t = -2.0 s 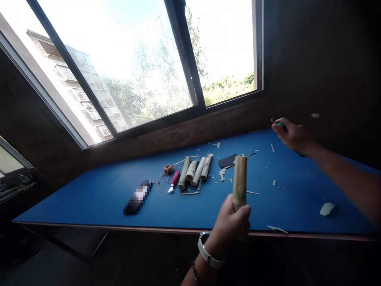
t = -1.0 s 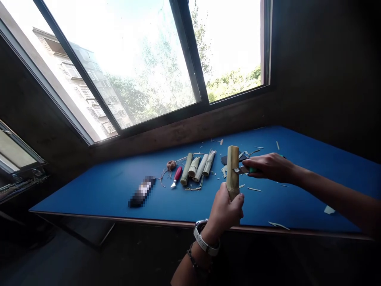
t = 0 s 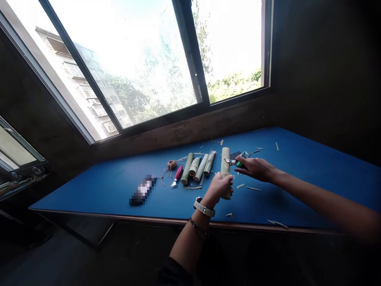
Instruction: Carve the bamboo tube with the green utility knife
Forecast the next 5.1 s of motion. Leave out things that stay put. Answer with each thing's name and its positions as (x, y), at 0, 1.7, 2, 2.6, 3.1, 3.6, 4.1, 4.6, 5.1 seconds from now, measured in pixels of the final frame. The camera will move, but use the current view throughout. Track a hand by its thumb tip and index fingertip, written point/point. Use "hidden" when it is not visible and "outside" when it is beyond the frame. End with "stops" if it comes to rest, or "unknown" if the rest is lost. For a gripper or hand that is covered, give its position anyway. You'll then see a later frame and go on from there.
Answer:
bamboo tube: (226, 171) (265, 201) (233, 180) (236, 181) (223, 180) (223, 178) (250, 190) (232, 174) (237, 178)
green utility knife: (239, 164) (263, 136) (268, 147) (249, 163) (230, 150) (252, 163) (259, 145) (257, 157) (253, 171)
left hand: (234, 174)/(229, 176) (254, 196)/(244, 194) (243, 189)/(234, 189) (243, 188)/(237, 188) (235, 191)/(229, 191) (230, 186)/(225, 186) (253, 205)/(246, 200) (242, 184)/(235, 182) (244, 189)/(239, 188)
right hand: (235, 167)/(237, 162) (260, 140)/(261, 143) (264, 150)/(263, 149) (245, 165)/(244, 162) (234, 149)/(239, 149) (248, 167)/(246, 163) (258, 147)/(259, 148) unknown

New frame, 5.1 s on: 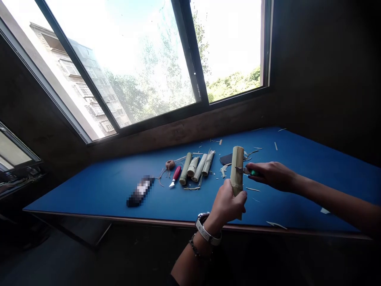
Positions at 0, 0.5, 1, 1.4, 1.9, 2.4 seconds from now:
green utility knife: (253, 172) (243, 153) (273, 140) (254, 175) (245, 167) (264, 144)
left hand: (243, 191)/(238, 189) (240, 188)/(234, 187) (243, 192)/(235, 190) (245, 193)/(239, 190) (237, 188)/(233, 187) (240, 184)/(234, 184)
right hand: (248, 176)/(247, 172) (236, 156)/(236, 153) (268, 144)/(267, 144) (251, 179)/(247, 175) (239, 172)/(238, 167) (256, 146)/(259, 145)

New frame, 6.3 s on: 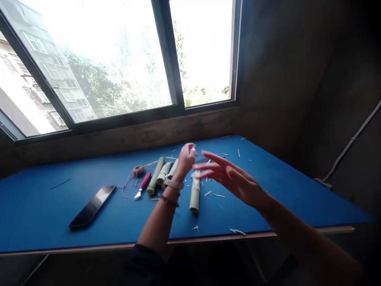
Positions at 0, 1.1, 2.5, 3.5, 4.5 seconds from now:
bamboo tube: (195, 191) (193, 164) (201, 166) (188, 166) (188, 171)
green utility knife: hidden (215, 163) (251, 137) (211, 168) (253, 136)
left hand: (195, 147)/(198, 145) (201, 174)/(200, 169) (211, 180)/(207, 179) (203, 178)/(200, 176) (204, 178)/(200, 179)
right hand: (221, 167)/(198, 159) (221, 171)/(214, 160) (243, 138)/(248, 137) (214, 167)/(212, 162) (239, 135)/(244, 138)

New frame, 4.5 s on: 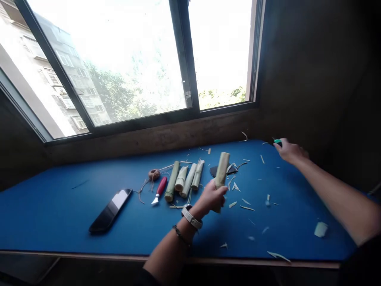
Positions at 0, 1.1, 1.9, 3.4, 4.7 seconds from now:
bamboo tube: (220, 180) (211, 181) (233, 192) (249, 206) (271, 226)
green utility knife: (277, 141) (224, 164) (253, 142) hidden (247, 150)
left hand: (227, 187)/(221, 187) (219, 186)/(214, 185) (230, 194)/(224, 194) (240, 206)/(234, 203) (251, 211)/(246, 208)
right hand: (262, 140)/(266, 143) (225, 170)/(224, 164) (243, 143)/(249, 146) unknown

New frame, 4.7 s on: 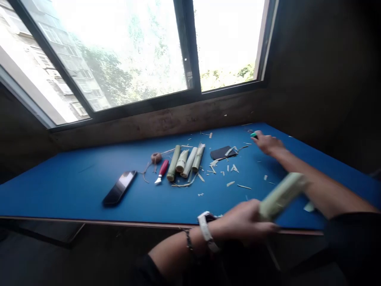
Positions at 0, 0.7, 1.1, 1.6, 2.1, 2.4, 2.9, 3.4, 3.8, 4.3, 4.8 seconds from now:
bamboo tube: (272, 206) (223, 159) (219, 163) (222, 155) (237, 166) (224, 162) (250, 168) (219, 150) (214, 161) (215, 162) (217, 160)
green utility knife: (254, 135) (237, 159) (232, 158) (249, 140) (253, 138) (253, 141) (266, 137) (253, 143) (244, 158) stops
left hand: (253, 193)/(248, 190) (229, 166)/(224, 166) (227, 169)/(223, 170) (230, 160)/(225, 161) (240, 173)/(234, 171) (234, 168)/(226, 168) (250, 181)/(243, 176) (223, 153)/(225, 153) (219, 156)/(219, 152) (218, 157)/(219, 156) (225, 166)/(222, 163)
right hand: (249, 142)/(252, 142) (237, 162)/(233, 156) (232, 160)/(231, 154) (247, 144)/(247, 142) (255, 143)/(255, 143) (255, 146)/(252, 142) (262, 143)/(262, 141) (250, 146)/(248, 147) (245, 161)/(242, 159) stops

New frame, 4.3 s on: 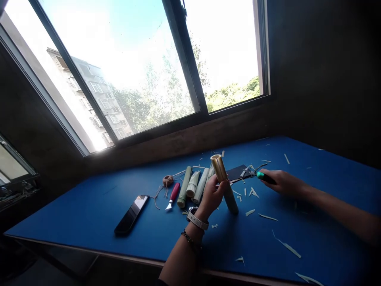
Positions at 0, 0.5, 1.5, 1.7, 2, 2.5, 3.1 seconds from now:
bamboo tube: (225, 184) (227, 182) (233, 187) (235, 188) (260, 193) (234, 184) (235, 187)
green utility knife: (261, 175) (260, 176) (249, 185) (251, 184) (281, 164) (253, 184) (281, 153)
left hand: (227, 179)/(229, 177) (237, 189)/(234, 185) (241, 198)/(237, 191) (242, 200)/(238, 193) (264, 214)/(258, 206) (242, 193)/(238, 189) (249, 197)/(243, 195)
right hand: (262, 180)/(259, 180) (260, 181)/(258, 180) (253, 186)/(244, 181) (254, 184)/(246, 179) (274, 162)/(274, 157) (254, 184)/(246, 179) (278, 159)/(277, 151)

